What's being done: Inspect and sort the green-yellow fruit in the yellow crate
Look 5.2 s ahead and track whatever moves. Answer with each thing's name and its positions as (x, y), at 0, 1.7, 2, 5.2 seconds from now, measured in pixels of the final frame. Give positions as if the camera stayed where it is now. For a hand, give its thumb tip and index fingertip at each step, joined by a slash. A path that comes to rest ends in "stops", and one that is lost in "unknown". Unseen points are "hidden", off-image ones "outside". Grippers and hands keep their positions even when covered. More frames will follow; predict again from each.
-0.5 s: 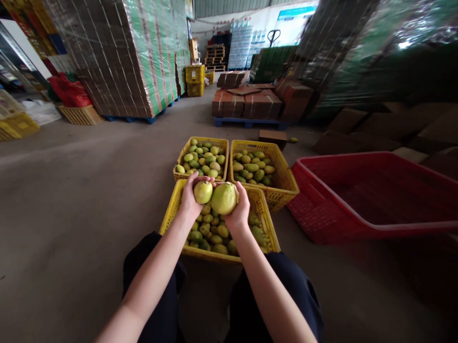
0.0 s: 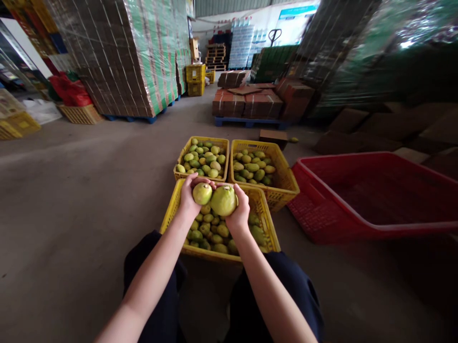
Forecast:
small yellow-green lemon: (203, 193) (201, 190) (197, 189) (207, 181)
large green-yellow lemon: (223, 200) (220, 197) (217, 193) (226, 193)
left hand: (198, 174)/(204, 179) (195, 175)/(203, 179) (193, 176)/(194, 180) (217, 178)/(211, 183)
right hand: (234, 185)/(221, 189) (227, 180)/(222, 186) (222, 182)/(221, 183) (232, 177)/(223, 182)

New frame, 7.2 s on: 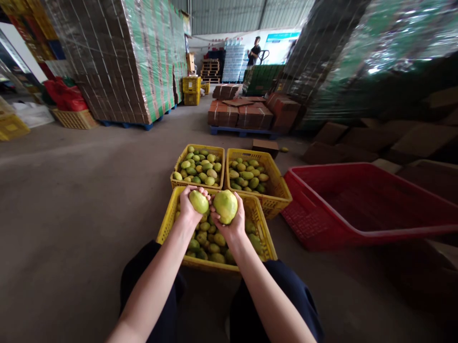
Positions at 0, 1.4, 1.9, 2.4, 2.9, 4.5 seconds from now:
small yellow-green lemon: (198, 201) (202, 189) (205, 185) (207, 183) (208, 184) (193, 311)
large green-yellow lemon: (225, 206) (222, 200) (224, 196) (232, 190) (233, 190) (266, 212)
left hand: (199, 183)/(196, 190) (196, 187)/(207, 184) (199, 178)/(207, 180) (217, 194)/(205, 176) (210, 182)/(202, 175) (208, 288)/(214, 306)
right hand: (233, 189)/(219, 194) (227, 192)/(216, 193) (228, 187)/(221, 188) (221, 195)/(240, 181) (223, 194)/(240, 182) (272, 203)/(265, 195)

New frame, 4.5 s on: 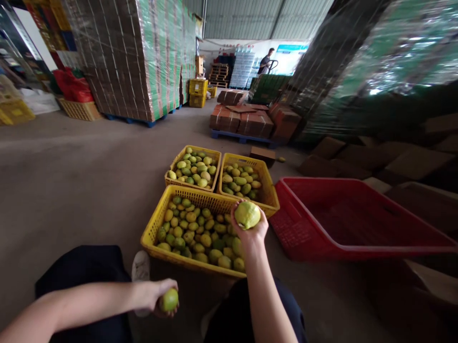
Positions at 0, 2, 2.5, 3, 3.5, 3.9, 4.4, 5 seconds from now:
green lemon: hidden hidden hidden hidden hidden (207, 192) (243, 208) (248, 208)
left hand: (186, 281)/(189, 297) (184, 231)/(182, 226) (183, 255)/(174, 257) (188, 208)/(191, 205) (181, 226)/(180, 219) (211, 193)/(206, 196) (186, 220)/(181, 222) (196, 210)/(195, 206)
right hand: (253, 206)/(248, 199) (208, 201)/(205, 198) (222, 197)/(221, 193) (240, 197)/(241, 195) (245, 195)/(246, 194) (245, 194)/(241, 193) (247, 196)/(241, 194) (255, 203)/(249, 196)

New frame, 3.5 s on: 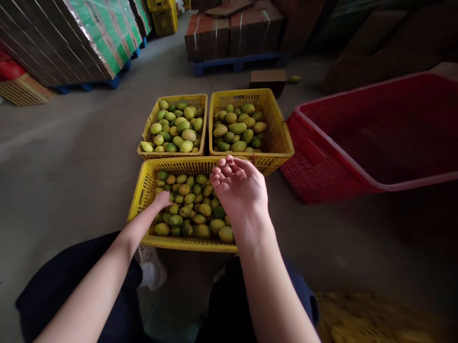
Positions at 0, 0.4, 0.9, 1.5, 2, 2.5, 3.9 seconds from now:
green lemon: hidden (181, 165) (228, 184) (240, 176) (258, 180) (253, 175) (184, 192)
left hand: (174, 204)/(172, 196) (184, 166)/(184, 169) (172, 202)/(166, 206) (188, 181)/(187, 176) (181, 181)/(185, 176) (177, 186)/(176, 178) (145, 174)/(151, 175)
right hand: (231, 159)/(231, 157) (231, 156)/(224, 156) (233, 162)/(222, 160) (252, 165)/(240, 157) (273, 166)/(258, 159) (268, 162)/(254, 154) (189, 175)/(176, 184)

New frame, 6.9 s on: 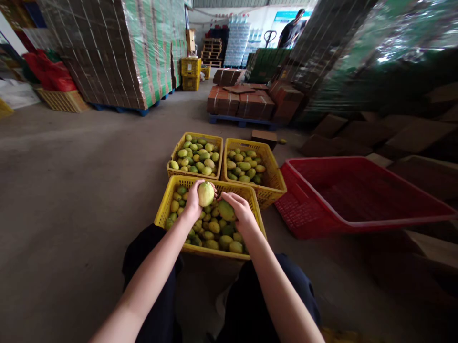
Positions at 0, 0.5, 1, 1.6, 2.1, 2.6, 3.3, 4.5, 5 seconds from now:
green lemon: (227, 210) (227, 264) (222, 264) (228, 203) (224, 197) (221, 196) (220, 196) (221, 192) (225, 199)
pale yellow-green lemon: (206, 193) (195, 194) (199, 195) (203, 194) (201, 196) (198, 193) (198, 190) (199, 190) (196, 198)
left hand: (203, 180)/(209, 184) (193, 180)/(200, 184) (200, 177)/(205, 186) (202, 178)/(205, 182) (200, 182)/(202, 183) (193, 185)/(198, 182) (194, 184)/(203, 180) (195, 174)/(199, 176) (196, 178)/(197, 185)
right hand: (221, 192)/(221, 200) (208, 270)/(211, 268) (199, 266)/(207, 264) (227, 185)/(225, 189) (226, 186)/(222, 184) (226, 189)/(222, 187) (225, 187)/(219, 188) (226, 180)/(221, 182) (226, 180)/(224, 189)

